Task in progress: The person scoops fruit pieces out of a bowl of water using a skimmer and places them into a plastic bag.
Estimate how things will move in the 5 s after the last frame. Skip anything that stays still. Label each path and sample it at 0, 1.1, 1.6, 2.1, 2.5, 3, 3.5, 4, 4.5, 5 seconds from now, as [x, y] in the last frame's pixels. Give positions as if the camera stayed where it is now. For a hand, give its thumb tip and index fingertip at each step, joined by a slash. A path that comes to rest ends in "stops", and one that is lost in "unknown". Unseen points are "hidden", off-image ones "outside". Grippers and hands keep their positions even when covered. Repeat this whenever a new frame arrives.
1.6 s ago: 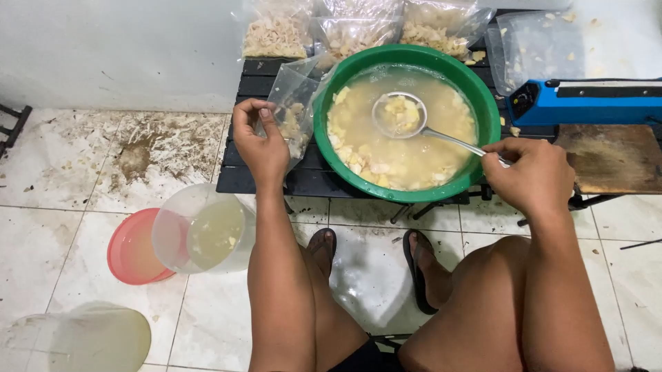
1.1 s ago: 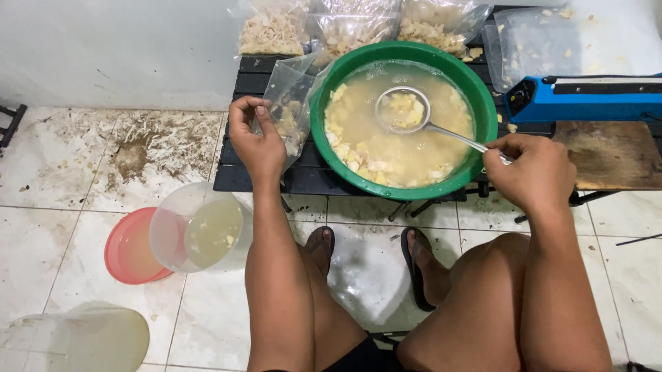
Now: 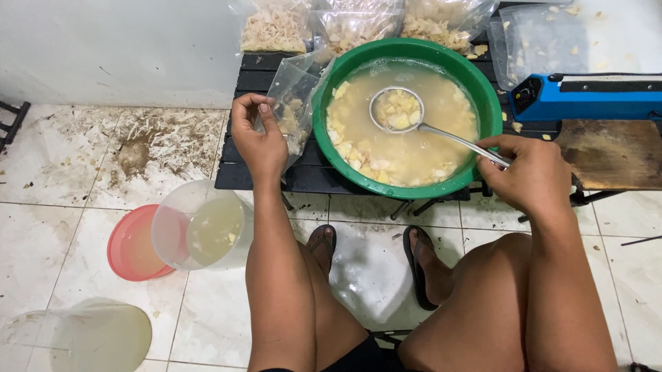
metal mesh skimmer: [421, 125] [423, 122] [429, 112] [454, 66] [460, 64] [450, 83] [449, 81] [454, 74] [459, 67] [470, 50]
right hand: [483, 161]/[480, 148] [482, 155]/[481, 143] [486, 148]/[489, 132] [508, 125]/[512, 109] [510, 124]/[527, 99] [511, 129]/[516, 109] [514, 128]/[513, 117] [519, 125]/[519, 113] [521, 122]/[525, 111] [520, 118]/[534, 105]

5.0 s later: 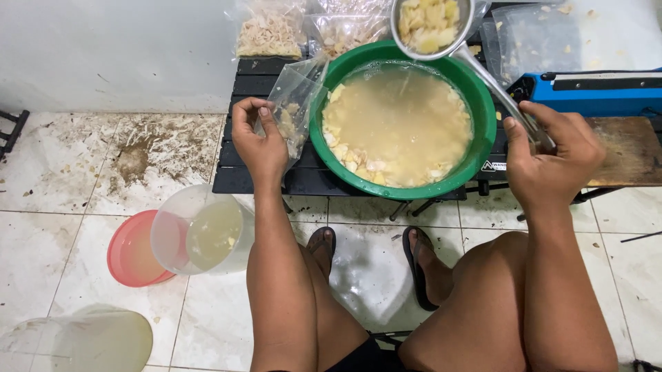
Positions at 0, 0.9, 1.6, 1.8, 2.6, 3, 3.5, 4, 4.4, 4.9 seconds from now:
metal mesh skimmer: [460, 51] [431, 90] [458, 52] [425, 102] [435, 80] [452, 58] [444, 67] [435, 85] [454, 57] [451, 58]
right hand: [511, 117]/[524, 103] [488, 136]/[495, 120] [507, 122]/[519, 111] [487, 140]/[494, 128] [490, 133]/[500, 119] [505, 122]/[516, 110] [499, 125]/[507, 112] [490, 134]/[499, 122] [506, 123]/[514, 112] [501, 125]/[503, 117]

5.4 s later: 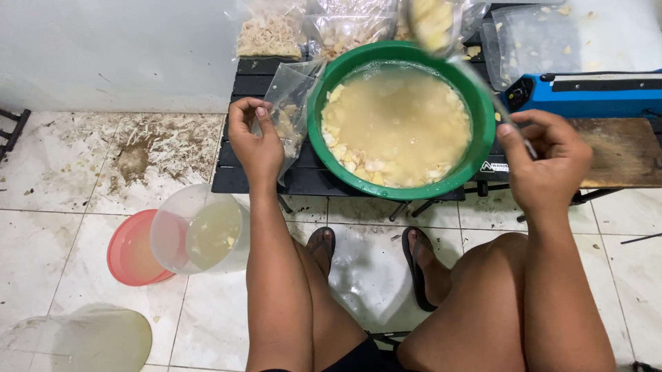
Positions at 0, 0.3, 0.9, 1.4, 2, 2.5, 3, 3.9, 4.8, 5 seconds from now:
metal mesh skimmer: [453, 60] [440, 75] [468, 43] [464, 49] [451, 55] [442, 67] [439, 78] [471, 32] [441, 78] [423, 115]
left hand: [257, 110]/[262, 106] [257, 108]/[260, 103] [257, 108]/[260, 104] [257, 108]/[260, 104] [257, 110]/[262, 105] [259, 108]/[262, 104] [264, 114]/[253, 94] [273, 123]/[256, 107] [264, 106]/[253, 90] [269, 102]/[261, 86]
right hand: [505, 123]/[513, 119] [496, 129]/[507, 123] [510, 121]/[522, 114] [512, 121]/[525, 118] [502, 124]/[508, 117] [496, 126]/[505, 120] [496, 131]/[503, 121] [523, 111]/[533, 103] [502, 134]/[508, 124] [483, 150]/[491, 139]

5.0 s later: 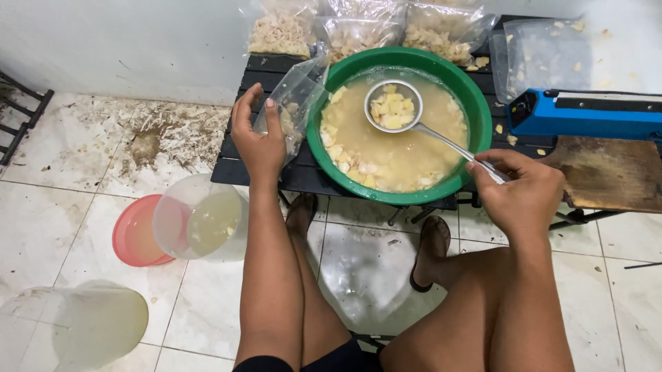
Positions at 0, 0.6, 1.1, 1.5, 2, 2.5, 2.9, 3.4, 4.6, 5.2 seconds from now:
metal mesh skimmer: [417, 125] [449, 80] [435, 82] [421, 101] [433, 95] [423, 114] [425, 113] [428, 102] [419, 117] [426, 115]
left hand: [268, 103]/[262, 87] [256, 105]/[248, 92] [248, 105]/[240, 96] [246, 110]/[237, 100] [247, 111]/[238, 101] [249, 111]/[242, 102] [244, 113]/[237, 105] [253, 115]/[244, 106] [257, 112]/[250, 102] [281, 89]/[289, 85]
right hand: [473, 164]/[481, 154] [498, 143]/[507, 143] [497, 140]/[501, 145] [485, 145]/[492, 144] [497, 142]/[503, 142] [486, 150]/[496, 143] [487, 148]/[497, 142] [488, 148]/[494, 142] [487, 143]/[497, 141] [493, 141]/[503, 142]

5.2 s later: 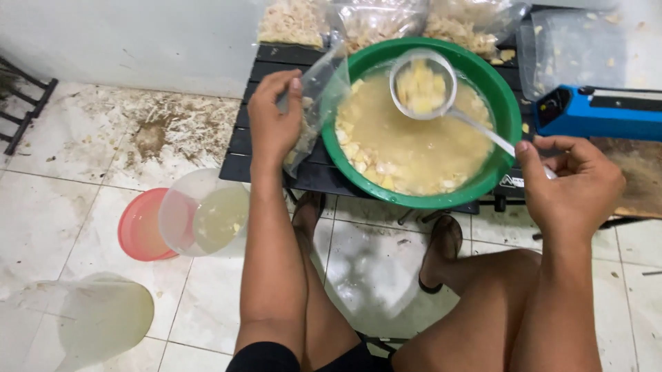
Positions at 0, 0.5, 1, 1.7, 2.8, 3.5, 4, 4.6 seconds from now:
metal mesh skimmer: [450, 111] [452, 108] [452, 108] [457, 109] [460, 101] [457, 104] [410, 110] [348, 82]
clear plastic bag with fruit pieces: [318, 103] [305, 102] [304, 105] [301, 110] [313, 102] [301, 108] [301, 109] [299, 124]
left hand: [295, 80]/[302, 76] [278, 80]/[280, 79] [277, 89]/[276, 84] [293, 51]/[291, 58] [282, 57]/[289, 54] [269, 54]/[275, 52] [272, 59]/[278, 59] [274, 65]/[284, 70]
right hand: [525, 141]/[536, 142] [527, 136]/[539, 137] [529, 138]/[539, 143] [530, 139]/[544, 139] [536, 136]/[546, 140] [535, 137]/[542, 143] [499, 137]/[509, 135] [427, 51]/[455, 41]

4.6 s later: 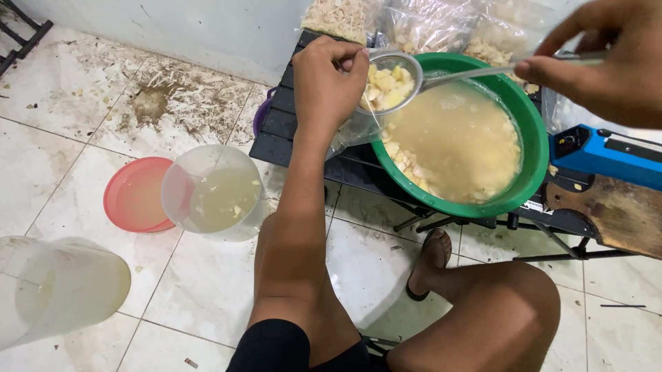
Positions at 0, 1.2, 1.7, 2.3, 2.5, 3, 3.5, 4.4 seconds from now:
metal mesh skimmer: [423, 84] [372, 99] [379, 106] [369, 118] [374, 112] [378, 133] [381, 136] [458, 119]
left hand: [363, 53]/[369, 60] [359, 49]/[363, 50] [357, 50]/[362, 57] [366, 62]/[368, 77] [363, 62]/[368, 76] [371, 67]/[367, 90] [374, 67]/[368, 91] [369, 69]/[371, 79]
right hand: [515, 69]/[541, 65] [470, 107]/[464, 101] [470, 132]/[463, 116] [456, 154]/[452, 151] [460, 152]/[456, 146] [455, 181]/[457, 183] [455, 188]/[456, 189] [541, 202]/[535, 187]

